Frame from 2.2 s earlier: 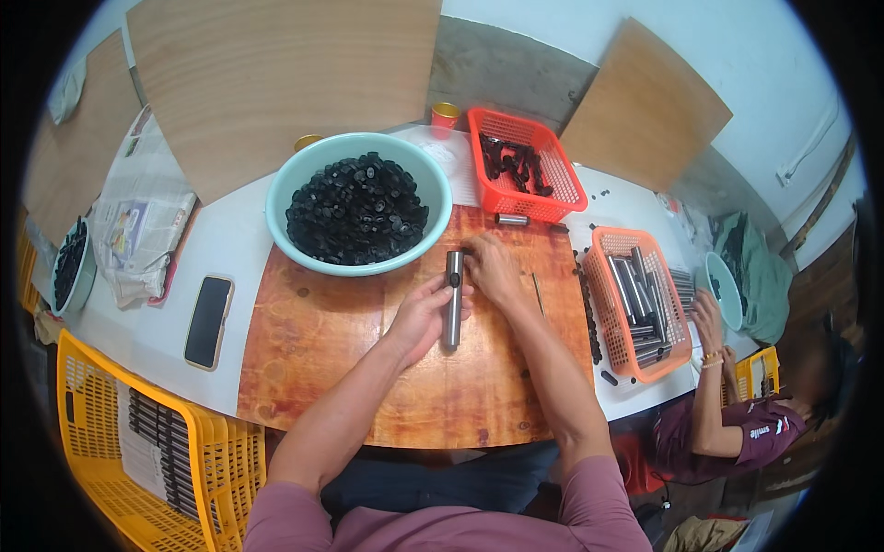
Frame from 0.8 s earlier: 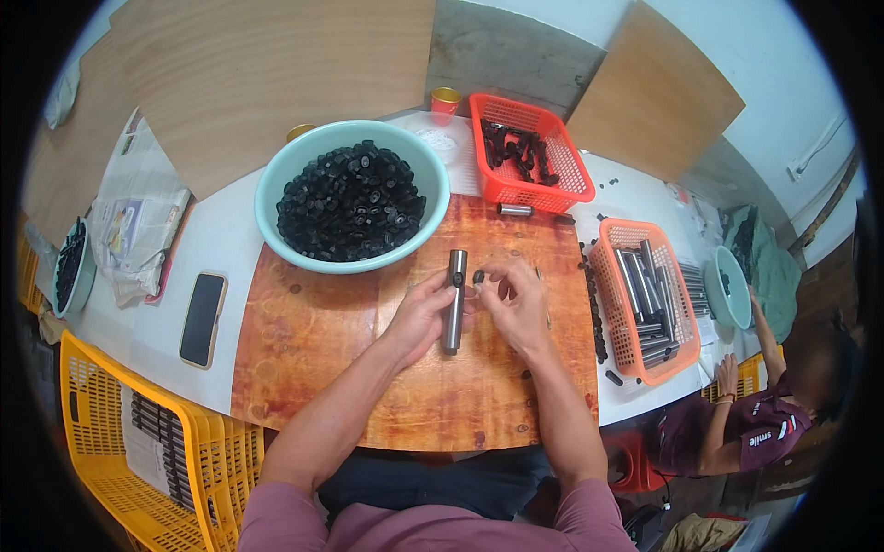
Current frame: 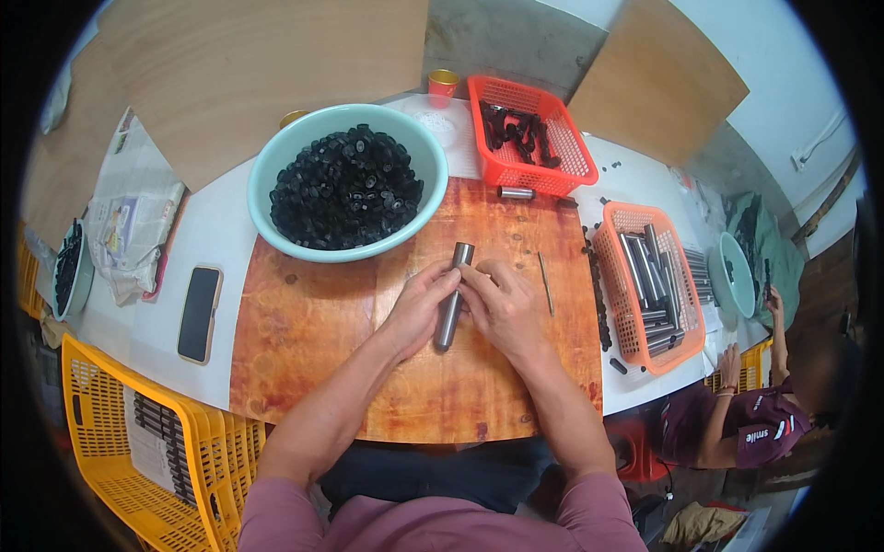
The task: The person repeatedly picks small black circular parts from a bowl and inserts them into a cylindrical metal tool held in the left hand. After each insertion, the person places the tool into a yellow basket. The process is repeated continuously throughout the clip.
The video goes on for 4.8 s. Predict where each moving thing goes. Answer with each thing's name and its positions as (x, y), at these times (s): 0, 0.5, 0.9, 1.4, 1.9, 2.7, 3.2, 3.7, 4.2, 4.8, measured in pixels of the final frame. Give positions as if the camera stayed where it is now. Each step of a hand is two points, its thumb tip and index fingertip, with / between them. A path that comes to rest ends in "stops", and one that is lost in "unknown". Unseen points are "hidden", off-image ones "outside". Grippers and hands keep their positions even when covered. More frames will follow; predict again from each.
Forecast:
steel tube with side hole: (452, 298) (449, 315) (457, 293) (457, 283) (461, 292) (459, 300) (458, 307) (465, 314) (466, 307) (473, 305)
left hand: (454, 271)/(469, 264) (460, 284)/(470, 300) (468, 296)/(468, 300) (455, 299)/(456, 278) (459, 307)/(463, 283) (464, 311)/(466, 290) (465, 317)/(462, 297) (465, 324)/(466, 302) (467, 316)/(467, 296) (466, 316)/(468, 293)
right hand: (465, 287)/(467, 268) (469, 275)/(470, 261) (490, 265)/(488, 246) (485, 268)/(481, 267) (480, 279)/(475, 271) (459, 247)/(467, 247) (470, 250)/(478, 243) (472, 259)/(478, 257) (478, 252)/(485, 251) (481, 252)/(488, 254)

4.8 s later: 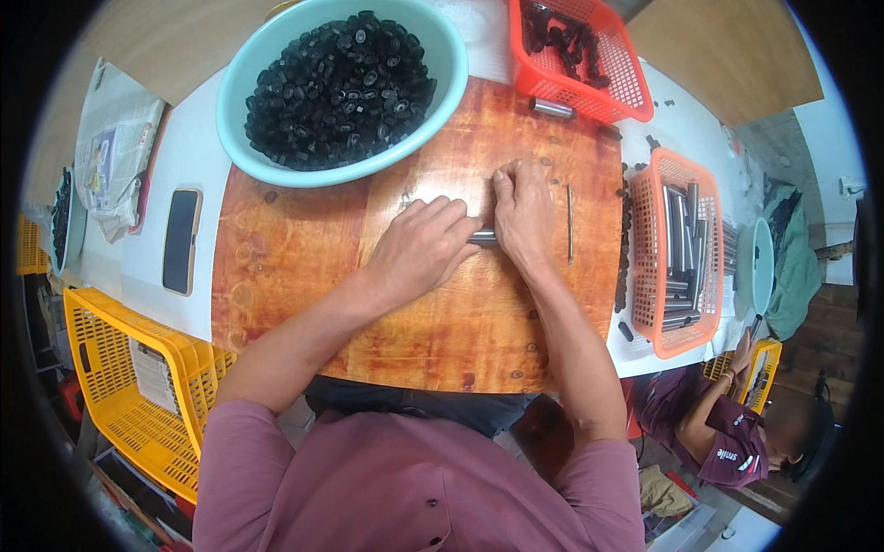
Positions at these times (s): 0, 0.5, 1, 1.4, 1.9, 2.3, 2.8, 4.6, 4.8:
steel tube with side hole: (479, 237) (484, 248) (480, 249) (478, 243) (449, 246) (444, 254) (442, 256) (451, 240) (451, 238)
small black oval part: hidden hidden hidden hidden (465, 224) hidden hidden (463, 214) (491, 208)
left hand: (470, 251)/(476, 226) (466, 260)/(475, 238) (467, 253)/(471, 233) (472, 254)/(470, 236) (453, 204)/(476, 224) (461, 217)/(472, 239) (465, 223)/(473, 236) (453, 219)/(461, 193) (448, 218)/(462, 203)
right hand: (498, 174)/(506, 178) (496, 183)/(505, 185) (492, 178)/(505, 181) (497, 176)/(508, 181) (548, 164)/(529, 167) (531, 162)/(519, 169) (528, 160)/(515, 167) (467, 219)/(472, 207) (489, 216)/(495, 207)

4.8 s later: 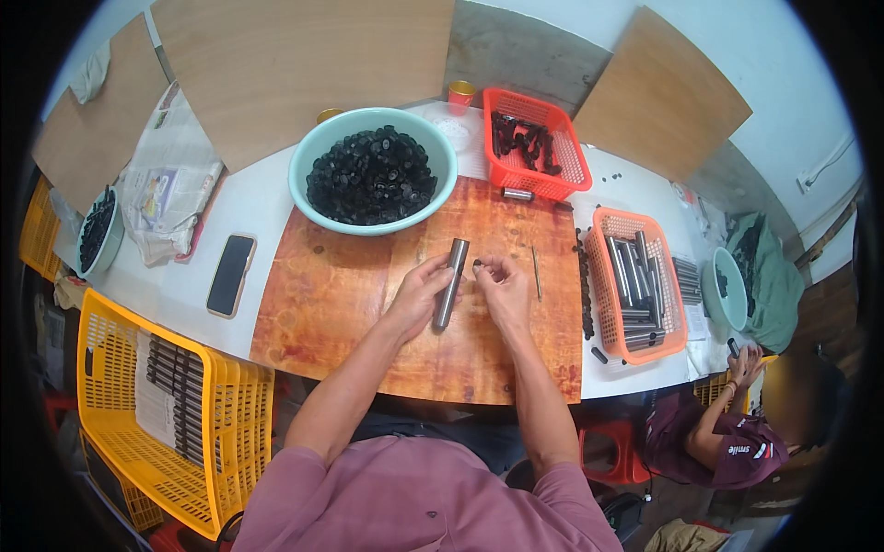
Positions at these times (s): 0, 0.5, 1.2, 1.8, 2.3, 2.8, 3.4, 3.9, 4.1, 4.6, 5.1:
steel tube with side hole: (450, 286) (446, 285) (454, 289) (453, 292) (449, 295) (448, 304) (459, 283) (463, 289) (462, 291) (459, 297) (459, 304)
small black oval part: (478, 264) (473, 266) (466, 271) (460, 273) (457, 275) hidden hidden hidden hidden hidden hidden
left hand: (448, 269)/(457, 261) (441, 266)/(457, 265) (448, 271)/(464, 258) (451, 275)/(465, 262) (449, 271)/(463, 267) (463, 280)/(469, 292) (461, 297)/(464, 276) (462, 300)/(468, 282) (460, 305)/(462, 289) stops
right hand: (477, 269)/(481, 263) (486, 279)/(493, 269) (472, 280)/(475, 263) (466, 282)/(468, 268) (463, 285)/(463, 268) (477, 268)/(473, 264) (479, 273)/(476, 263) (483, 284)/(477, 276) (485, 289)/(479, 284) (472, 247)/(478, 245) (476, 253)/(481, 254)

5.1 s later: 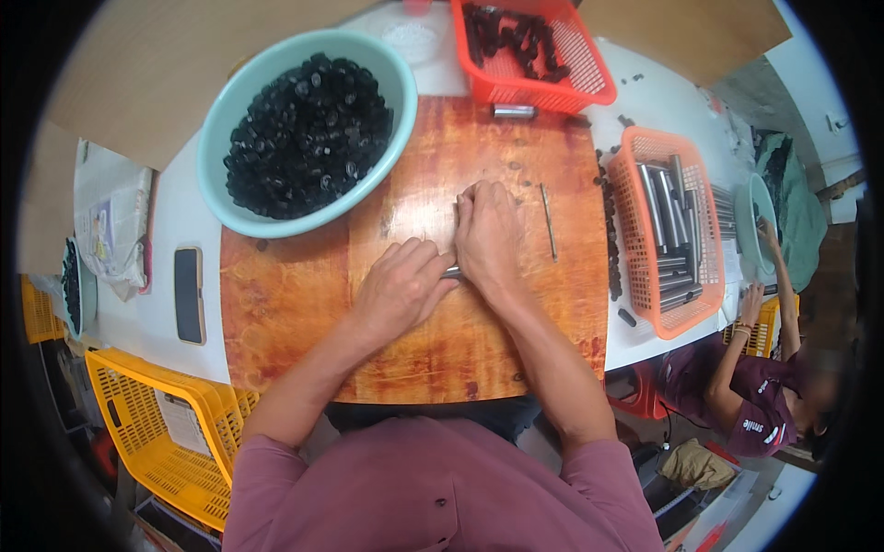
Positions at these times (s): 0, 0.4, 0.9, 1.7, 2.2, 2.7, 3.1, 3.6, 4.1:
steel tube with side hole: (450, 272) (455, 268) (461, 275) (258, 362) (176, 426) (187, 407) (187, 407) (182, 414) (182, 414)
small black oval part: hidden hidden hidden hidden (172, 417) (187, 399) (186, 399) (181, 403) hidden
left hand: (451, 286)/(453, 261) (449, 283)/(451, 260) (453, 290)/(454, 270) (262, 365)/(263, 316) (173, 412)/(177, 412) (190, 397)/(194, 400) (194, 398)/(198, 402) (172, 402)/(174, 403) (144, 347)/(131, 337)
right hand: (465, 199)/(472, 199) (473, 195)/(477, 195) (472, 208)/(477, 207) (536, 160)/(524, 167) (546, 154)/(539, 160) (558, 147)/(555, 155) (551, 146)/(551, 151) (543, 151)/(540, 160) (481, 423)/(473, 421)

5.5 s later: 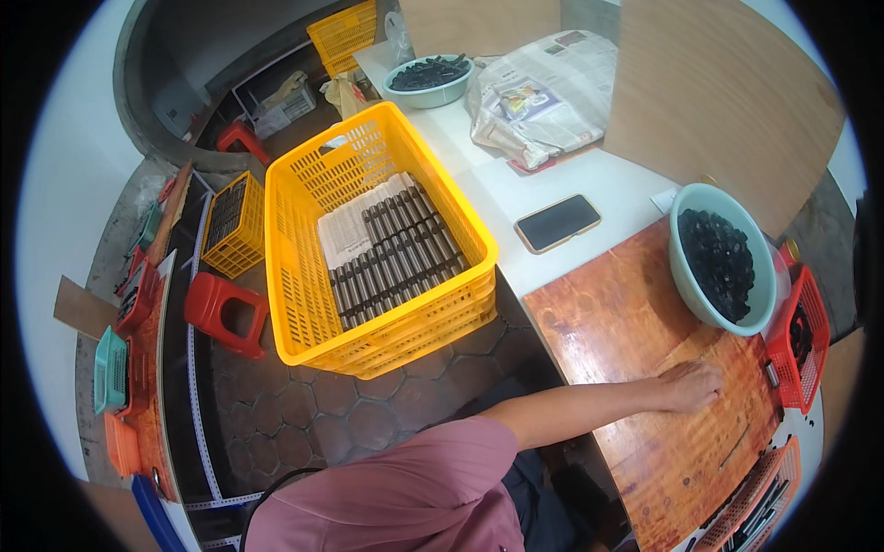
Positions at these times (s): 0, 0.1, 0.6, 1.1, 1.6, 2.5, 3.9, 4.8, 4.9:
steel tube with side hole: hidden hidden hidden hidden hidden (741, 517) (706, 389) stops
left hand: (711, 396)/(709, 394) (712, 392)/(708, 391) (712, 383)/(709, 383) (713, 386)/(710, 384) (700, 391)/(704, 386) (700, 390)/(702, 390) (715, 372)/(725, 373) (713, 391)/(721, 381) (714, 384)/(721, 379)
right hand: (613, 492)/(622, 485) (613, 492)/(622, 485) (616, 488)/(626, 483) (623, 488)/(634, 485) (567, 537)/(572, 525) (741, 521)/(743, 518) (693, 415)/(684, 400) (692, 418)/(687, 405) (690, 421)/(686, 414)

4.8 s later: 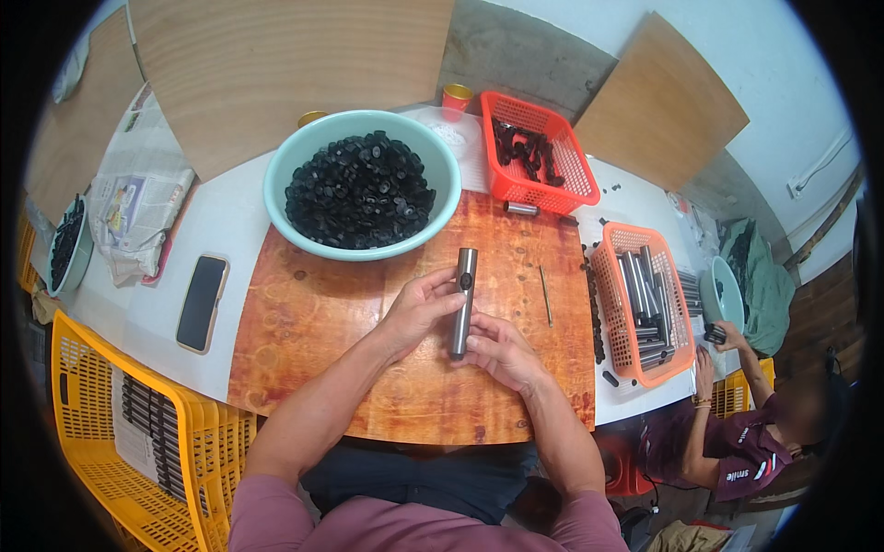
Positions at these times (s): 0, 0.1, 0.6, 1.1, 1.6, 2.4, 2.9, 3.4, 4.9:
steel tube with side hole: (463, 304) (458, 300) (447, 304) (451, 311) (450, 268) (436, 287) (433, 285) (433, 285) (453, 292)
handful of black oval parts: hidden hidden hidden hidden hidden (478, 170) (484, 247) (494, 253) (494, 253)
left hand: (464, 296)/(469, 273) (459, 290)/(467, 272) (455, 272)/(467, 275) (463, 273)/(476, 270) (454, 279)/(454, 286) (439, 267)/(448, 260) (434, 265)/(442, 260) (434, 266)/(444, 260) (453, 274)/(462, 267)
right hand: (467, 337)/(453, 327) (471, 337)/(462, 331) (400, 216)/(390, 208) (373, 214)/(372, 192) (344, 224)/(344, 205) (464, 183)/(468, 174) (480, 249)/(487, 238) (528, 259)/(529, 245) (498, 282)/(499, 270)

